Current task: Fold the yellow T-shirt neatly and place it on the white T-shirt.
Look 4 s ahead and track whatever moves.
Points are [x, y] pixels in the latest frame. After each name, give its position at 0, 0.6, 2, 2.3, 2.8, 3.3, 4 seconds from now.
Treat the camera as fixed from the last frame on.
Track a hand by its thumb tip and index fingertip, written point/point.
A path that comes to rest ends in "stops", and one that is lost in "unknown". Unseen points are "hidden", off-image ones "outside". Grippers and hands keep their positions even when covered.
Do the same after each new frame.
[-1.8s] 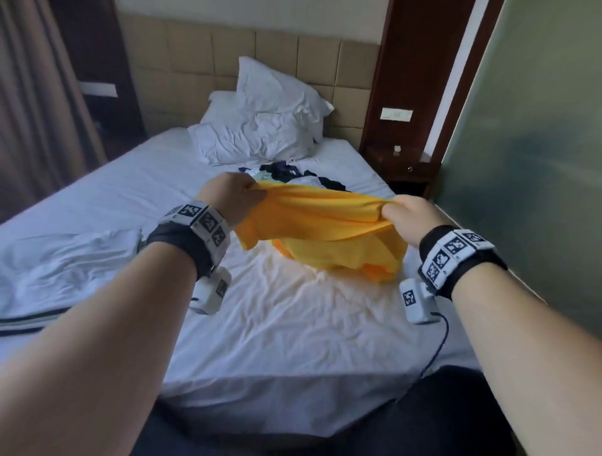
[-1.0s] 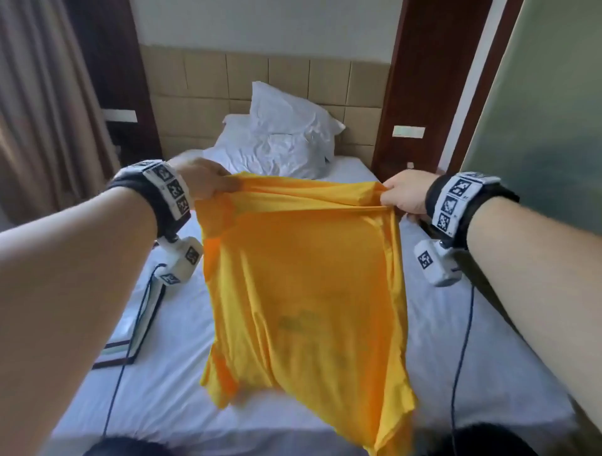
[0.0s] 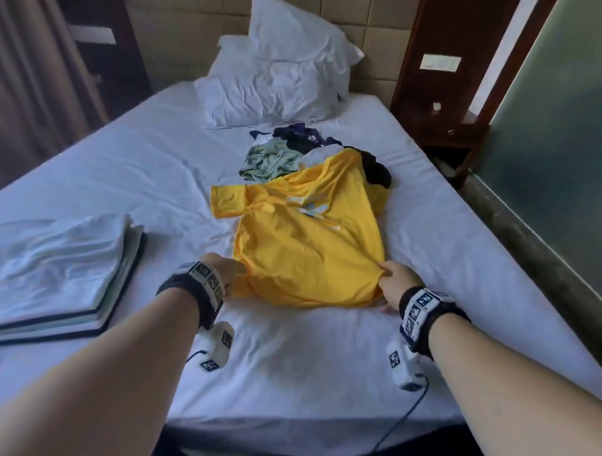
yellow T-shirt: [306, 235] [306, 240] [305, 306] [303, 312] [303, 312] [323, 296] [335, 286]
left hand: [245, 275]/[233, 281] [233, 290]/[227, 291] [148, 412]/[123, 451] [153, 357]/[141, 382] [268, 249]/[260, 255] [360, 240]/[340, 220] [376, 237]/[354, 214]
right hand: [386, 277]/[379, 262] [421, 299]/[430, 302] [474, 453]/outside [467, 384]/[490, 406] [434, 310]/[439, 316] [399, 231]/[399, 236] [429, 248]/[431, 249]

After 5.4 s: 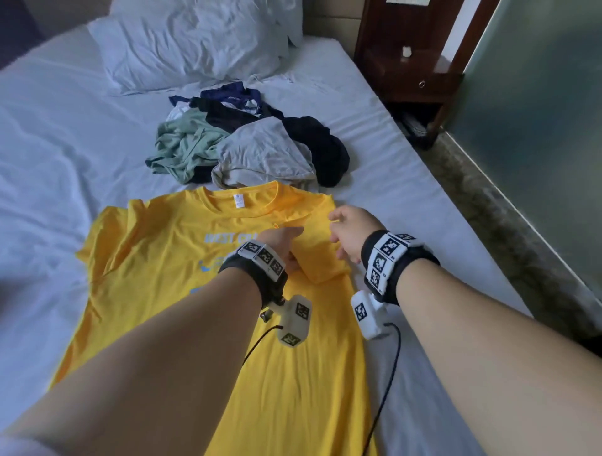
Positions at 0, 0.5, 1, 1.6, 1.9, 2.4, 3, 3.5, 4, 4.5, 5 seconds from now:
yellow T-shirt: [263, 324] [239, 324] [214, 311] [205, 322] [208, 325] [207, 314] [191, 313] [223, 315] [223, 320] [224, 353] [223, 391]
left hand: [305, 225]/[295, 239] [130, 212]/[138, 218] [105, 227]/[103, 233] [30, 243]/[32, 237] [20, 259]/[23, 252] [56, 245]/[47, 250] [57, 193]/[49, 201] [126, 275]/[134, 249] [134, 294]/[139, 255] [85, 320]/[76, 333] outside
right hand: [334, 223]/[329, 217] [271, 252]/[271, 235] [161, 248]/[169, 235] [99, 251]/[129, 215] [109, 251]/[135, 218] [93, 269]/[129, 213] [124, 209]/[147, 218] [146, 242]/[177, 212] [137, 302]/[173, 237] [325, 294]/[335, 303] outside

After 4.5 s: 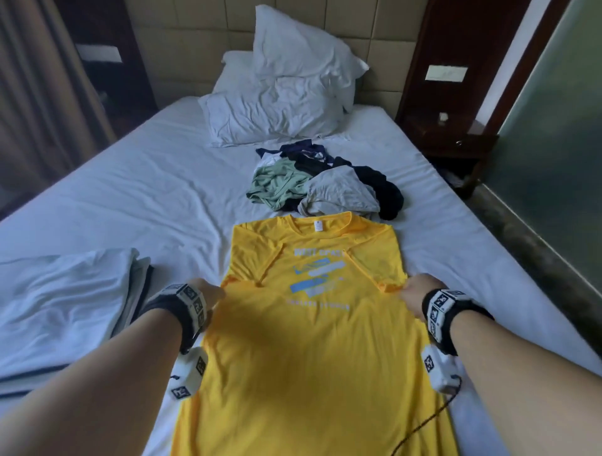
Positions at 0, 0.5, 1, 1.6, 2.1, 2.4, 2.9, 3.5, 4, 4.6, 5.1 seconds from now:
yellow T-shirt: [315, 338] [322, 361] [334, 438] outside [331, 375] [325, 353] [325, 353] [326, 359] [328, 361] [331, 367] [330, 367]
left hand: [221, 299]/[212, 309] [205, 398]/[196, 395] [154, 441]/[134, 421] outside [202, 374]/[201, 385] unknown
right hand: [398, 297]/[406, 305] [438, 435]/[453, 430] outside outside unknown

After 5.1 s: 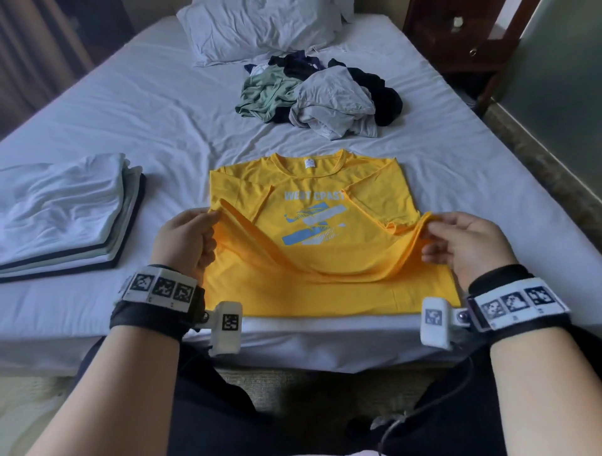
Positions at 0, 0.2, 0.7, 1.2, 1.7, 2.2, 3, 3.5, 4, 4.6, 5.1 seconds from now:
yellow T-shirt: [315, 240] [318, 242] [314, 225] [313, 220] [309, 210] [309, 210] [315, 172] [332, 169] [330, 250] [326, 243] [325, 237]
left hand: [215, 215]/[214, 219] [200, 195]/[188, 202] [208, 152]/[212, 156] [218, 150]/[222, 152] [240, 182]/[245, 179] [246, 276]/[253, 213] [194, 185]/[207, 180] [132, 15]/[128, 27] [228, 168]/[226, 177] [233, 152]/[230, 176] [298, 205]/[276, 191]
right hand: [431, 224]/[429, 222] [448, 188]/[444, 190] [417, 147]/[411, 149] [398, 134]/[392, 137] [379, 186]/[372, 177] [408, 262]/[390, 209] [441, 176]/[443, 172] [564, 2]/[542, 28] [450, 160]/[450, 176] [415, 156]/[423, 160] [349, 217]/[367, 193]

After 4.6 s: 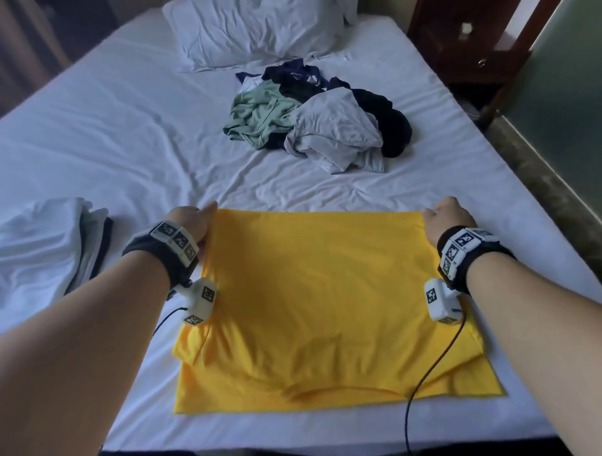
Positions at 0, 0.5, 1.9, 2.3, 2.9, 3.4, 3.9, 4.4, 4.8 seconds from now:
yellow T-shirt: [325, 308] [324, 303] [332, 307] [268, 279] [257, 304] [256, 306] [243, 337] [269, 317] [267, 330]
left hand: [216, 197]/[213, 224] [292, 266]/[267, 242] [345, 232]/[334, 249] [238, 268]/[236, 299] [192, 313]/[186, 319] [227, 342]/[214, 335] [257, 274]/[284, 241] [203, 269]/[229, 236] [144, 266]/[160, 239]
right hand: [430, 207]/[438, 208] [353, 284]/[373, 248] [448, 298]/[438, 291] [213, 302]/[231, 275] [240, 324]/[257, 271] [215, 410]/[224, 307] [278, 271]/[244, 222] [363, 288]/[374, 268] [434, 279]/[436, 278]

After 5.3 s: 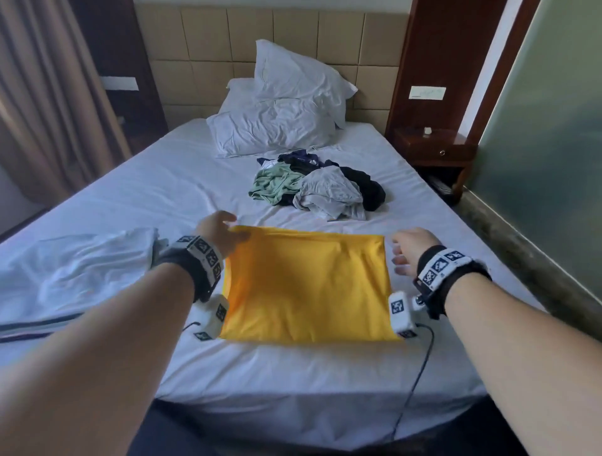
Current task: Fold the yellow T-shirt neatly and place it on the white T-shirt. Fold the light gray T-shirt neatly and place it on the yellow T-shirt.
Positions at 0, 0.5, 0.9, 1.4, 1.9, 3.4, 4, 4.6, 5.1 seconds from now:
yellow T-shirt: [309, 285] [309, 301] [251, 254] [113, 208] [108, 280] [101, 292] stops
left hand: [248, 236]/[235, 230] [241, 325]/[233, 325] [147, 221]/[160, 229] outside outside [70, 268]/[50, 254] [273, 262]/[265, 233] [296, 261]/[296, 232] [294, 263]/[295, 234]
right hand: [383, 243]/[388, 251] [364, 319]/[377, 321] [300, 225]/[302, 227] [145, 191]/[147, 193] [120, 281]/[126, 284] [133, 263]/[126, 238] [294, 275]/[304, 254] [314, 267]/[313, 256] [334, 209]/[335, 205]

